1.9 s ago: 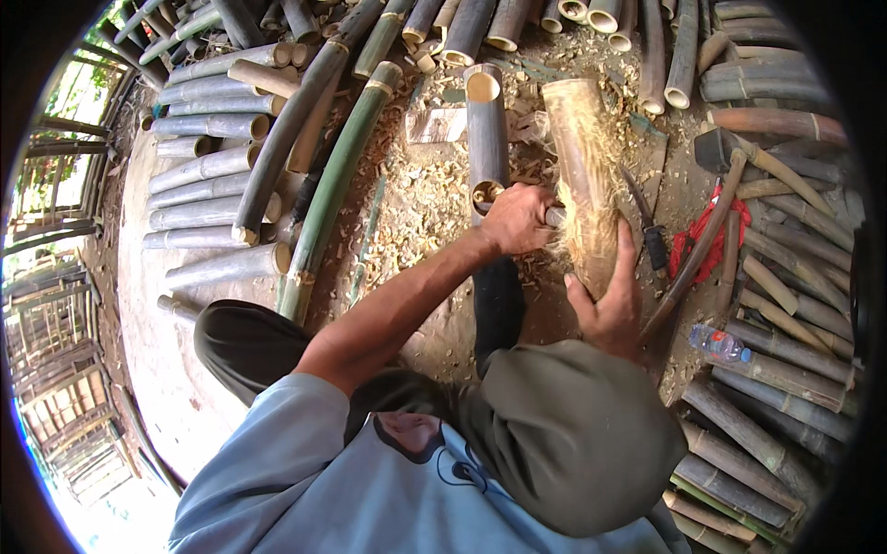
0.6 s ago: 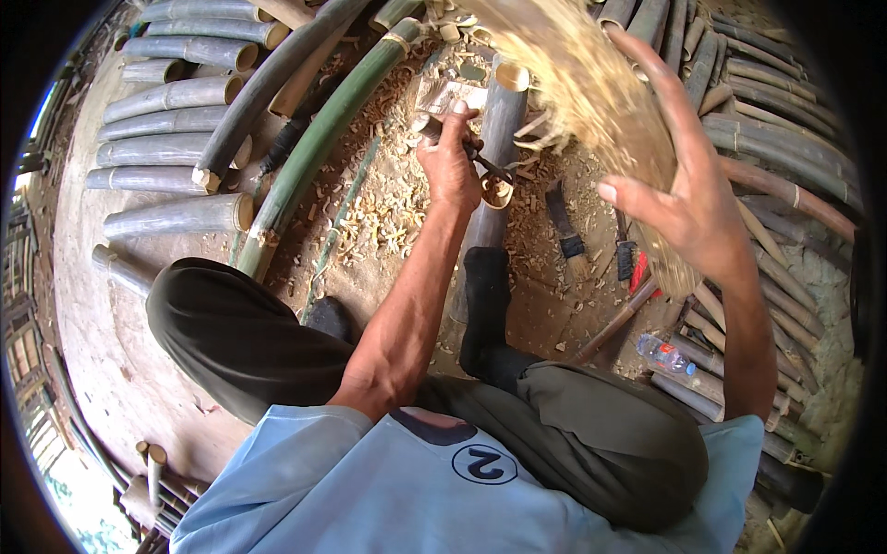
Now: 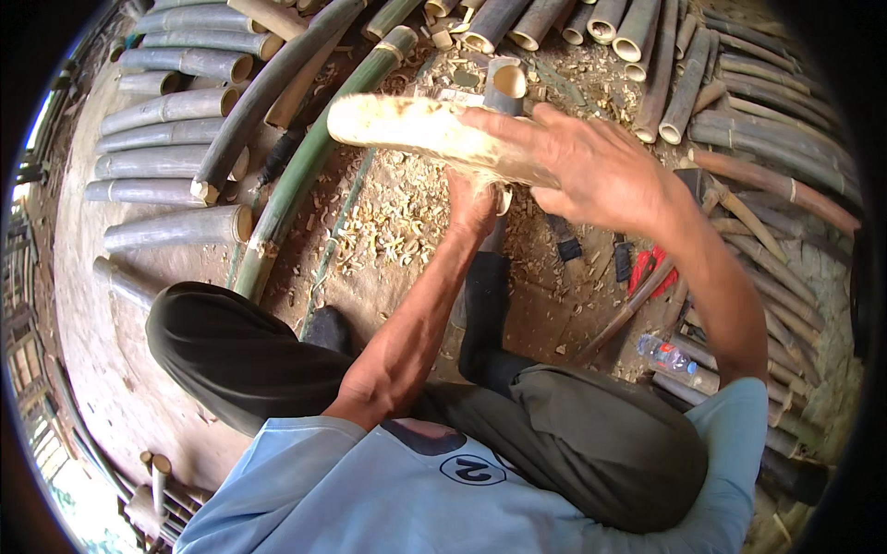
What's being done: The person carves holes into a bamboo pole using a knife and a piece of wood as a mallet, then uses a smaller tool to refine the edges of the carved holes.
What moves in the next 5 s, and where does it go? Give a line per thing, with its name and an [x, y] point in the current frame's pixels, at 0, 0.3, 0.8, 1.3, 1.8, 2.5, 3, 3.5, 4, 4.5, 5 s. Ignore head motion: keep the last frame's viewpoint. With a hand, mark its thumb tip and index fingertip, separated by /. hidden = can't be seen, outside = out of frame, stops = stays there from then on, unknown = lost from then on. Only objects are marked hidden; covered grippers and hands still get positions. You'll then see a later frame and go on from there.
frayed wooden mallet: [450, 138] [455, 80] [439, 99] [444, 158] [617, 110] [651, 250] [699, 338] hidden hidden hidden [755, 283]
narrow metal chisel: [463, 173] [464, 181] [462, 178] [442, 157] [423, 139] [371, 154] stops
long green bamboo pole: [308, 159] [308, 159] [308, 159] [308, 159] [308, 159] [384, 53] [676, 166] [747, 255] [728, 234] [706, 221] [658, 203]
left hand: [489, 143]/[486, 140] [496, 165]/[506, 168] [499, 173]/[510, 168] [490, 168]/[495, 163] [433, 103]/[432, 110] [431, 62]/[400, 33] [664, 162]/[660, 59] [681, 248]/[713, 183] [663, 241]/[691, 175] [651, 239]/[684, 177] [640, 233]/[650, 145]
right hand: [547, 187]/[479, 116] [566, 162]/[501, 52] [561, 167]/[481, 64] [566, 190]/[477, 124] [643, 226]/[663, 120] [637, 350]/[645, 334] [653, 363]/[685, 331] [780, 407]/[809, 365] [482, 446]/[497, 389] [479, 445]/[495, 390] [830, 298]/[850, 285]

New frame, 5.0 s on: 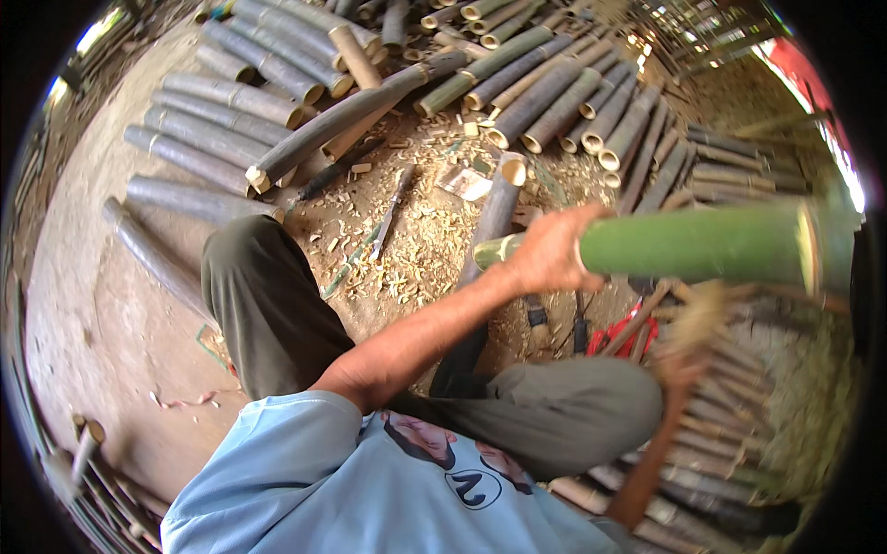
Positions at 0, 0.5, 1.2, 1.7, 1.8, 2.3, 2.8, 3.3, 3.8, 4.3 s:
frayed wooden mallet: [693, 330] [507, 326] [499, 363] stops
long green bamboo pole: [610, 247] [608, 275] [477, 171] [381, 171] stops
curved knife with black-wrapped handle: [536, 313] [536, 313] [539, 305] [489, 295] [477, 296] [483, 284] [505, 304] [455, 271] [485, 271] [513, 270]
left hand: [599, 279]/[610, 221] [623, 294]/[629, 242] [477, 189]/[480, 157] [447, 341]/[438, 313] [432, 329]/[429, 306] [444, 307]/[434, 291] [498, 349]/[468, 341] [430, 286]/[415, 284] [503, 270]/[503, 271] [532, 322]/[569, 311]
right hand: [767, 337]/[789, 324] [530, 368]/[553, 350] [529, 322]/[542, 303] [488, 301]/[485, 293] [488, 293]/[476, 294] [481, 284]/[467, 285] [489, 285]/[482, 298] [461, 255]/[454, 261] [493, 256]/[476, 251] [513, 321]/[517, 311]

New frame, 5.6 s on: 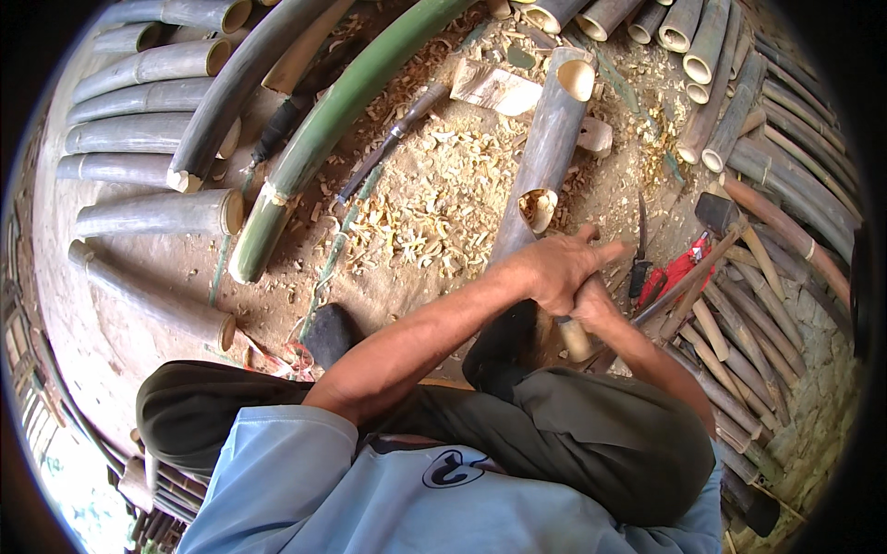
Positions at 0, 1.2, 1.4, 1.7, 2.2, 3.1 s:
curved knife with black-wrapped handle: [565, 316] [521, 284] [496, 283] [493, 199] [552, 247] [560, 262]
left hand: [555, 303]/[625, 250] [528, 327]/[500, 305] [490, 324]/[462, 297] [464, 187]/[456, 188] [568, 332]/[612, 305] [583, 280]/[614, 215]
right hand: [531, 292]/[540, 246] [531, 236]/[526, 261] [526, 235]/[511, 253] [527, 192]/[506, 192] [543, 287]/[539, 261] [561, 289]/[551, 219]

